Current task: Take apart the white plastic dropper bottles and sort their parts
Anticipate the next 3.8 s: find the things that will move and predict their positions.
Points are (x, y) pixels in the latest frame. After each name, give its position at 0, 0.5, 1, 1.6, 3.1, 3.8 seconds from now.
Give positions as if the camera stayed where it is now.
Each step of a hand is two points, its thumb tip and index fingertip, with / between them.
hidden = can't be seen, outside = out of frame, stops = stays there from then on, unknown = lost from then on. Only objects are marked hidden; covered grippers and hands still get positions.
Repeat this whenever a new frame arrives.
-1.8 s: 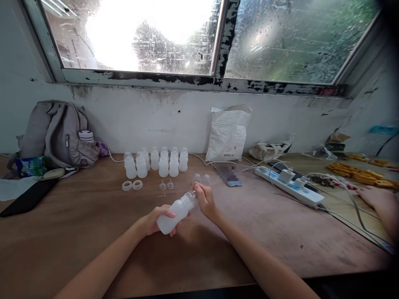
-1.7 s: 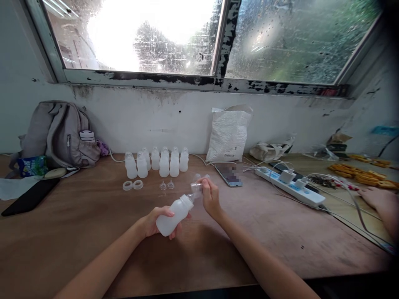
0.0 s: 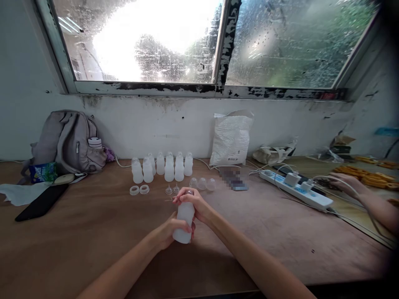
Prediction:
white plastic bottle: (184, 223) (180, 228) (171, 201) (173, 206) (165, 194) (157, 173)
clear silicone nipple: (189, 193) (191, 193) hidden hidden (185, 201) (185, 201)
left hand: (188, 230)/(193, 221) (183, 227)/(192, 227) (160, 204)/(169, 195) (173, 212)/(172, 203) (168, 191)/(166, 184) (147, 186)/(148, 182)
right hand: (180, 199)/(179, 198) (185, 199)/(178, 194) (181, 191)/(183, 197) (183, 196)/(179, 193) (174, 185)/(175, 185) (159, 167)/(157, 167)

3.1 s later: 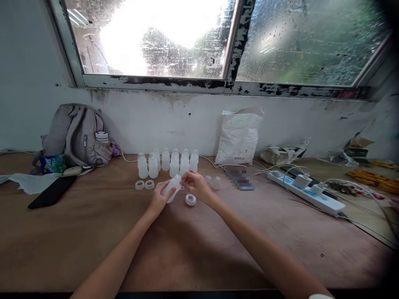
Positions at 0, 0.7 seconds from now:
white plastic bottle: (171, 189) (163, 169)
left hand: (174, 187)/(172, 180) (152, 181)/(154, 177)
right hand: (181, 181)/(181, 181) (164, 163)/(163, 162)

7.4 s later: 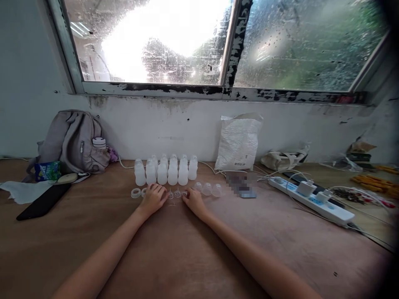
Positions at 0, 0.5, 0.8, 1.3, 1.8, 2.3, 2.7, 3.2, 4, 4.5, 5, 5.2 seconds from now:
white plastic bottle: (151, 174) (151, 174) (151, 174) (151, 174) (151, 171) (183, 207) (178, 190) (182, 210) (181, 206) (178, 189) (182, 193) (183, 193)
clear dome cap: (150, 162) (150, 162) (150, 162) (151, 159) (152, 155) (174, 176) (171, 170) (175, 173) (176, 173) (173, 165) (173, 160) (179, 169)
white screw ring: (150, 167) (150, 167) (150, 167) (151, 164) (151, 161) (176, 186) (173, 177) (175, 187) (176, 186) (175, 178) (182, 186) (183, 186)
clear silicone nipple: hidden hidden hidden hidden hidden hidden hidden hidden hidden (174, 171) (182, 181) (183, 181)
left hand: (168, 194)/(166, 193) (172, 195)/(166, 196) (171, 194)/(166, 196) (155, 162)/(151, 157) (158, 159)/(154, 154) (185, 177)/(182, 170) (184, 169)/(178, 171) (182, 173)/(178, 171) (184, 172)/(182, 170) (179, 167)/(178, 161) (180, 164)/(177, 156) (187, 173)/(183, 157)
right hand: (185, 195)/(183, 193) (185, 194)/(182, 188) (185, 194)/(182, 188) (185, 192)/(179, 190) (184, 181)/(182, 176) (189, 211)/(173, 209) (172, 201)/(173, 187) (184, 199)/(171, 207) (178, 203)/(170, 202) (177, 198)/(176, 185) (178, 197)/(181, 179) (186, 181)/(189, 165)

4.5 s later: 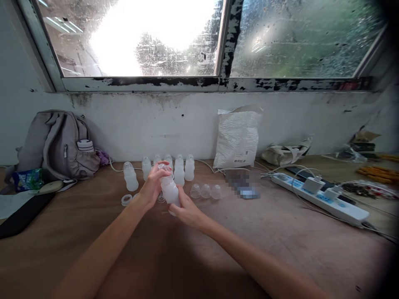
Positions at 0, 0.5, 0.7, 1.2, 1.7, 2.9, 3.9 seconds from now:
white plastic bottle: (171, 195) (176, 201) (176, 202) (176, 201) (176, 203) (189, 202) (171, 191)
clear dome cap: (164, 169) (163, 163) (170, 174) (189, 189) (198, 203) hidden (195, 205)
white screw ring: (168, 183) (176, 192) (176, 193) (176, 191) (176, 193) (203, 191) (186, 185)
clear silicone nipple: (166, 175) (176, 186) (176, 187) (176, 187) (176, 187) (209, 187) (192, 182)
left hand: (170, 172)/(169, 164) (171, 168)/(168, 159) (179, 179)/(175, 159) (181, 205)/(183, 171) (176, 198)/(174, 187) (194, 220)/(199, 209) (182, 201)/(175, 186)
right hand: (170, 206)/(169, 190) (172, 205)/(175, 183) (179, 187)/(183, 168) (191, 189)/(187, 183) (200, 203)/(195, 196) (192, 185)/(203, 191) (191, 175)/(195, 188)

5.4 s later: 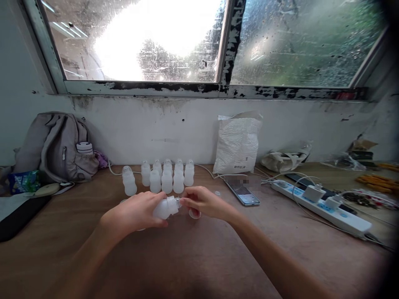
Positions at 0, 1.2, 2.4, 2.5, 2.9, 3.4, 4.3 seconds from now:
white plastic bottle: (160, 210) (147, 183) (143, 183) stops
white screw ring: (174, 204) (183, 210) (183, 210) (182, 209) (184, 209) (176, 188) (172, 201)
clear silicone nipple: (180, 202) (185, 205) (185, 205) (185, 206) (186, 205) (182, 186) (177, 200)
left hand: (166, 222)/(166, 207) (156, 167)/(156, 163) (149, 176)/(145, 178) (149, 176)/(145, 178) (155, 173)/(151, 166) (180, 197)/(179, 184) (176, 208)/(175, 198)
right hand: (181, 201)/(186, 206) (188, 203)/(183, 204) (187, 203)/(183, 204) (187, 202)/(183, 204) (190, 202)/(187, 204) (185, 185)/(186, 187) (185, 201)/(179, 197)

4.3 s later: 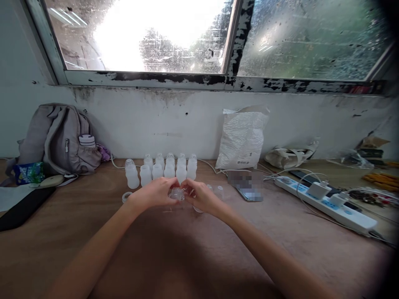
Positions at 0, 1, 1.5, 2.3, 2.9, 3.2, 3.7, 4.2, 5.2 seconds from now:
white screw ring: (176, 194) (150, 206) (152, 208) stops
clear silicone nipple: (180, 194) (181, 204) stops
white plastic bottle with clear cap: (132, 174) (132, 174) (132, 174) (132, 174) (157, 195) (173, 208) (185, 196) (175, 212) (179, 257)
left hand: (178, 201)/(178, 192) (146, 212)/(153, 201) (149, 214)/(152, 203) (142, 161)/(137, 151) unknown
right hand: (188, 195)/(181, 191) (183, 205)/(183, 203) (182, 205)/(185, 202) (179, 202)/(182, 197) (183, 183)/(179, 186) (181, 189)/(187, 189) (191, 178)/(198, 194) (195, 194)/(200, 207) (204, 225)/(202, 237)

